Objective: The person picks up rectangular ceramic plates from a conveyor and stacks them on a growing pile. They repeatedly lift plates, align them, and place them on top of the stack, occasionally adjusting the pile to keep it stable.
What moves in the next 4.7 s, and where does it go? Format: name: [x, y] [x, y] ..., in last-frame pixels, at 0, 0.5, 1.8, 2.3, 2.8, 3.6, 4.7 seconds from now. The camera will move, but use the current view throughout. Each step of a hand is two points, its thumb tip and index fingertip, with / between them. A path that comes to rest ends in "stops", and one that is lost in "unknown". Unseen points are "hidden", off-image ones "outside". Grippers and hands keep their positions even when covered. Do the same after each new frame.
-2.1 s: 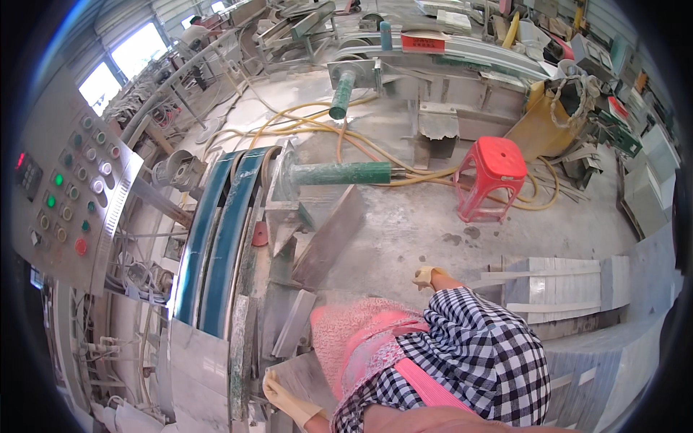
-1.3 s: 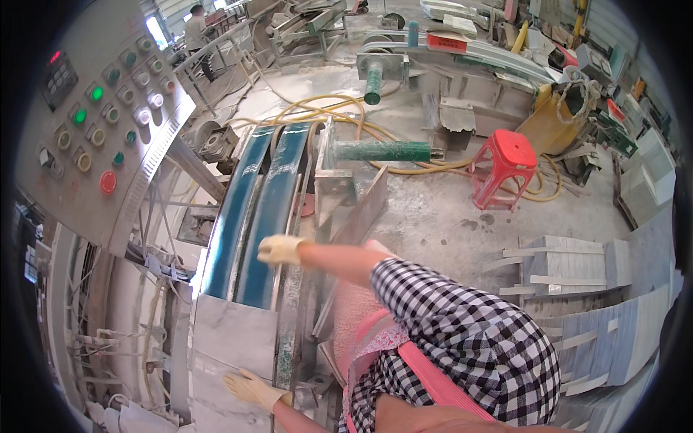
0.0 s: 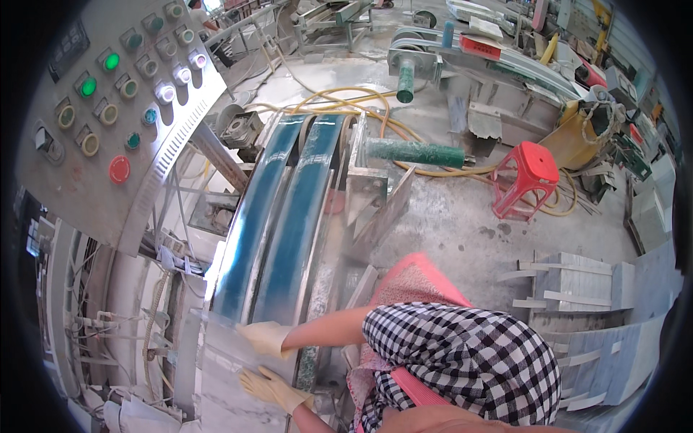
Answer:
stack of grey rectangular plates: [238, 333] [234, 318] [238, 342] [227, 335] [229, 331] [227, 342] [229, 341]
left hand: [258, 367]/[243, 369] [245, 330]/[223, 339] [218, 348]/[220, 342] [245, 341]/[218, 352] [226, 361]/[229, 362] [241, 367]/[224, 383] [236, 384]/[223, 397]
right hand: [244, 337]/[243, 333] [255, 317]/[251, 317] [251, 335]/[248, 333] [234, 331]/[252, 337] [261, 324]/[237, 310] [249, 326]/[232, 309] [254, 322]/[237, 301]

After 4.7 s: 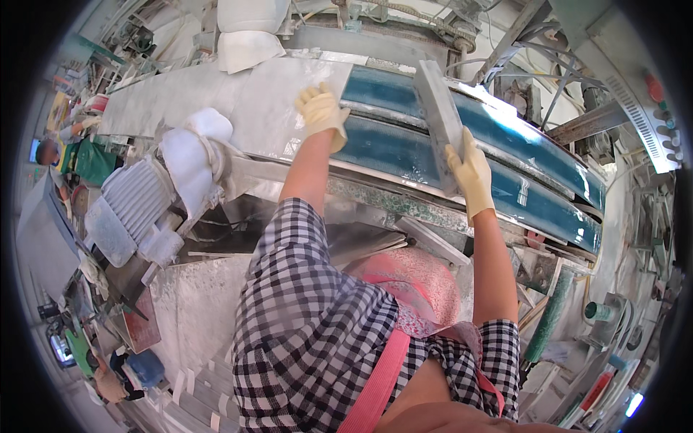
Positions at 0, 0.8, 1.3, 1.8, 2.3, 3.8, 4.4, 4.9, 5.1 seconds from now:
stack of grey rectangular plates: [440, 121] [445, 124] [446, 122] [450, 121] [451, 121] [436, 150] [436, 147] [430, 147] [440, 143]
grey rectangular plate: [323, 108] [409, 124] hidden hidden hidden hidden hidden hidden hidden
grey rectangular plate: hidden hidden [298, 103] [296, 102] [372, 107] hidden hidden hidden hidden
left hand: [349, 105]/[330, 88] [401, 102]/[406, 106] [324, 98]/[314, 88] [305, 97]/[291, 84] [356, 95]/[358, 92] [363, 149]/[359, 102] [380, 153]/[370, 98] [368, 151]/[370, 127] [370, 149]/[362, 113]
right hand: [447, 147]/[467, 128] [449, 144]/[472, 127] [450, 146]/[473, 126] [457, 148]/[481, 128] [455, 144]/[479, 126] [486, 178]/[518, 147] [488, 182]/[501, 157] [474, 187]/[498, 161] [490, 189]/[507, 163]

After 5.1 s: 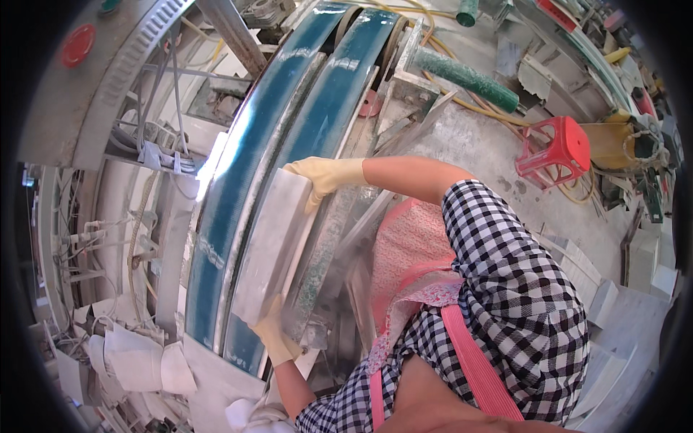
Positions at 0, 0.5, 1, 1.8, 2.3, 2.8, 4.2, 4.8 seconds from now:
stack of grey rectangular plates: [271, 247] [347, 248] [518, 220] [581, 220] [577, 233] [580, 258] [585, 282] [578, 282]
left hand: [278, 297]/[250, 294] [314, 308]/[294, 283] [500, 200]/[487, 182] [592, 204]/[585, 206] [595, 223]/[587, 223] [595, 243]/[585, 244] [595, 260]/[584, 263] [592, 259]/[583, 256]
right hand: [308, 214]/[286, 187] [383, 220]/[371, 210] [538, 239]/[528, 239] [547, 225]/[555, 247] [552, 247]/[545, 251] [562, 268]/[562, 271] [580, 308]/[568, 314] [564, 312]/[556, 315]

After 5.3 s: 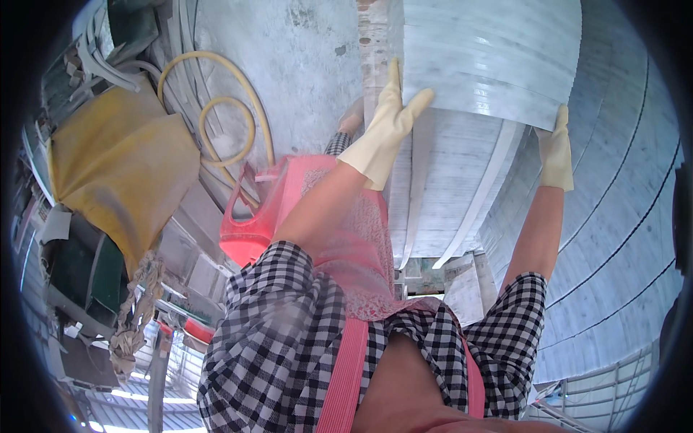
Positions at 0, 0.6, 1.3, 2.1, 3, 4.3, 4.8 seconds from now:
stack of grey rectangular plates: [482, 103] [393, 59] stops
left hand: [433, 98]/[394, 61] [421, 101]/[388, 69] [254, 153]/[255, 149] [305, 196]/[304, 190] [256, 150]/[257, 145] [324, 166]/[327, 151] [259, 80]/[260, 76]
right hand: [545, 109]/[552, 103] [547, 115]/[548, 104] [431, 220]/[430, 221] [413, 249]/[414, 246] [406, 240]/[406, 232] [319, 269]/[316, 265] [339, 253]/[333, 244]

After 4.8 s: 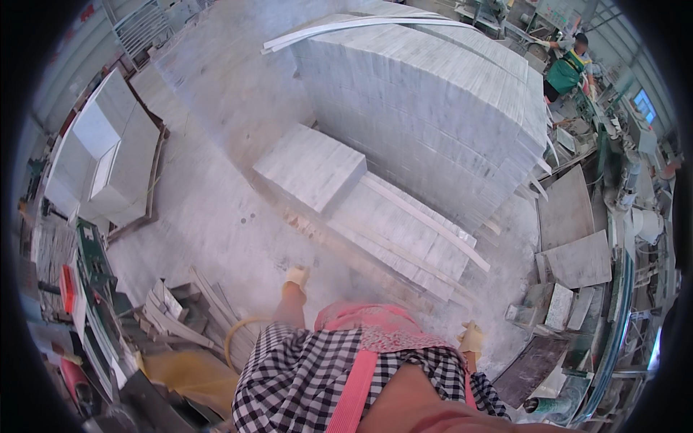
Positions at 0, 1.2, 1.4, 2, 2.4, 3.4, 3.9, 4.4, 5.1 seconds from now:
pair of long white strips: [374, 21] [374, 21] [374, 21] [382, 31] [375, 29] [347, 33] [370, 29] [377, 30] [379, 34]
long white strip: [352, 24] [352, 24] [356, 22] outside outside [355, 17] [350, 19] stops
left hand: [308, 267]/[307, 271] [311, 44]/[309, 22] [306, 48]/[307, 39] [317, 57]/[314, 49] [316, 50]/[308, 45] [308, 37]/[298, 33] [313, 62]/[311, 49] [316, 60]/[312, 50] [322, 59]/[320, 55]
right hand: [474, 320]/[465, 324] [425, 73]/[434, 66] [426, 73]/[433, 65] [420, 70]/[428, 61] [419, 69]/[427, 61] [421, 66]/[430, 59] [423, 65]/[431, 58] stops

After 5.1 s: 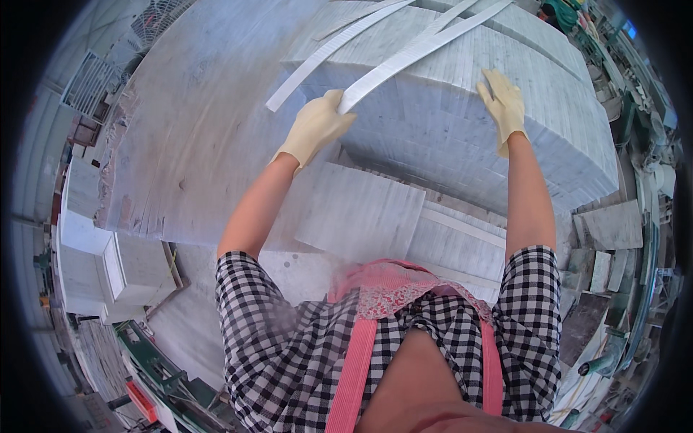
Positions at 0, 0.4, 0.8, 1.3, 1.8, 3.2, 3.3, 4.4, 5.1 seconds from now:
pair of long white strips: [417, 51] [430, 62] [435, 69] [424, 76] [439, 75] [479, 52] [476, 51] hidden [299, 78]
left hand: [350, 115]/[339, 101] [350, 140]/[336, 118] [340, 161]/[333, 146] [341, 162]/[341, 162] [340, 148]/[332, 129] [350, 70]/[353, 47] [340, 65]/[343, 47] [334, 61]/[329, 39] [312, 242]/[310, 235]
right hand: [479, 85]/[486, 70] [480, 85]/[486, 73] [479, 85]/[485, 73] [480, 85]/[486, 73] [478, 83]/[485, 71] [487, 83]/[488, 90] [487, 81]/[489, 88] [484, 78]/[490, 82] [485, 80]/[490, 82]

